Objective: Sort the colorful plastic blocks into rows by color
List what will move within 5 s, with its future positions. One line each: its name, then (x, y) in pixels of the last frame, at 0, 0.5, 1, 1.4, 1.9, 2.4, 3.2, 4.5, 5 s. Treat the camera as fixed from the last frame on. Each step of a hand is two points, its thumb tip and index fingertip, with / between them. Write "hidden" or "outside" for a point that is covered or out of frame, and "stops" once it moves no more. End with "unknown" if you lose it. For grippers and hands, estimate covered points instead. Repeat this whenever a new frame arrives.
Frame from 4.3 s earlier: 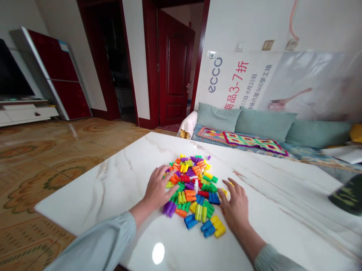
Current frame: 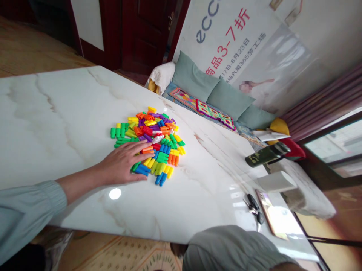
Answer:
pile of colorful plastic blocks: (153, 142) (151, 142) (154, 143) (154, 145) (150, 146) (150, 146) (150, 146) (153, 138) (148, 133)
left hand: (146, 177)/(154, 156) (146, 176)/(153, 157) (146, 178)/(154, 155) (136, 153)/(138, 129) (100, 178)/(92, 153) (123, 241)/(131, 197) (111, 143)/(108, 129) (139, 116)/(141, 118) (139, 116)/(142, 117)

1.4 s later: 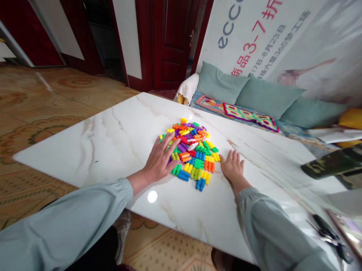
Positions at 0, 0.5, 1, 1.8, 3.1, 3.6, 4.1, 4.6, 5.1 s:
pile of colorful plastic blocks: (191, 152) (187, 153) (187, 153) (187, 153) (192, 146) (188, 142) (183, 143) (188, 139) (188, 139)
left hand: (179, 159)/(179, 139) (153, 179)/(147, 159) (175, 235)/(179, 197) (157, 151)/(154, 140) (175, 127)/(176, 129) stops
right hand: (221, 157)/(232, 152) (220, 218)/(226, 194) outside/(173, 215) (221, 167)/(227, 157) (213, 139)/(212, 138) (201, 133)/(197, 135) (190, 139)/(183, 135) (194, 134)/(188, 134) (191, 140)/(185, 134)

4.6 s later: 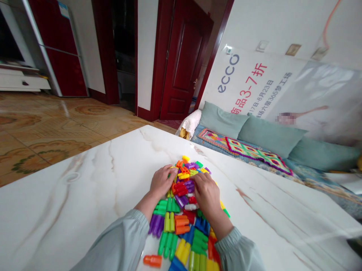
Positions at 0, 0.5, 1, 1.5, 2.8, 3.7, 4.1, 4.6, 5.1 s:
purple three-prong block: hidden (190, 185) (190, 184) (236, 188) (227, 181) stops
right hand: (196, 183)/(189, 181) (193, 190)/(185, 181) (188, 184)/(186, 182) (237, 189)/(237, 187) (245, 188)/(243, 186) (195, 163)/(196, 160) (197, 166)/(195, 167) (183, 158)/(182, 165) (216, 180)/(206, 177)

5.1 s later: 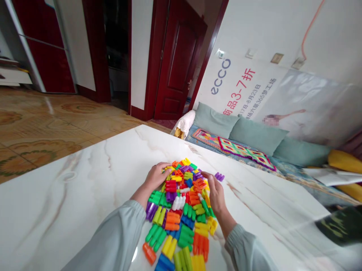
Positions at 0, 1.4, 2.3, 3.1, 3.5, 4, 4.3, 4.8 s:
purple three-prong block: hidden (205, 176) (205, 176) (205, 176) (205, 176) (205, 176) (205, 176) (212, 170)
red three-prong block: (171, 186) (172, 173) (183, 187) stops
left hand: (170, 169)/(172, 165) (176, 166)/(174, 176) (174, 167)/(172, 166) (178, 182)/(176, 182) (174, 187)/(174, 181) (169, 181)/(173, 180) stops
right hand: (210, 174)/(201, 173) (232, 187)/(213, 186) (231, 187)/(212, 186) (232, 188)/(212, 187) (212, 186)/(211, 181) (210, 190)/(206, 189) (206, 178)/(207, 175) (208, 170)/(209, 172)

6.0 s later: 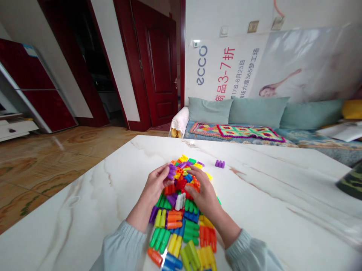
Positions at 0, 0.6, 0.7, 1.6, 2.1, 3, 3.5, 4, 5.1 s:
purple three-prong block: (171, 172) (210, 165) (230, 161) (230, 165) (226, 163) (224, 169) stops
left hand: (171, 167)/(171, 165) (171, 168)/(171, 167) (164, 166)/(165, 166) (167, 169)/(167, 170) (167, 170)/(168, 171) (168, 171)/(169, 170) stops
right hand: (187, 185)/(187, 173) (215, 169)/(213, 164) (232, 166)/(230, 162) (232, 167)/(229, 158) (224, 165)/(223, 160) (224, 172)/(222, 162) (227, 171)/(222, 167) (231, 161)/(232, 155) (211, 182)/(208, 184)

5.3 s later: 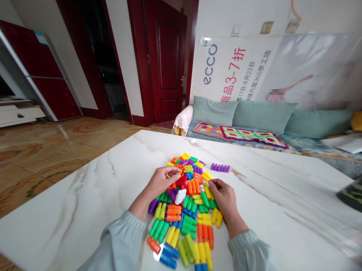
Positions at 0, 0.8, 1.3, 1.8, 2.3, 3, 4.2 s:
orange three-prong block: hidden (201, 180) (201, 180) (204, 183) (222, 180) (216, 171) (217, 171)
orange three-prong block: (173, 184) (186, 184) (181, 172) (182, 171) (184, 173) (184, 174) (191, 183)
left hand: (180, 175)/(181, 172) (187, 184)/(195, 181) (180, 168)/(182, 179) (186, 173)/(184, 178) (187, 174)/(187, 175) (187, 175)/(186, 176) (190, 185)/(192, 180)
right hand: (210, 181)/(208, 184) (211, 179)/(208, 184) (204, 184)/(201, 178) (202, 185)/(198, 177) (222, 179)/(222, 179) (222, 173)/(221, 169) (196, 186)/(195, 182)

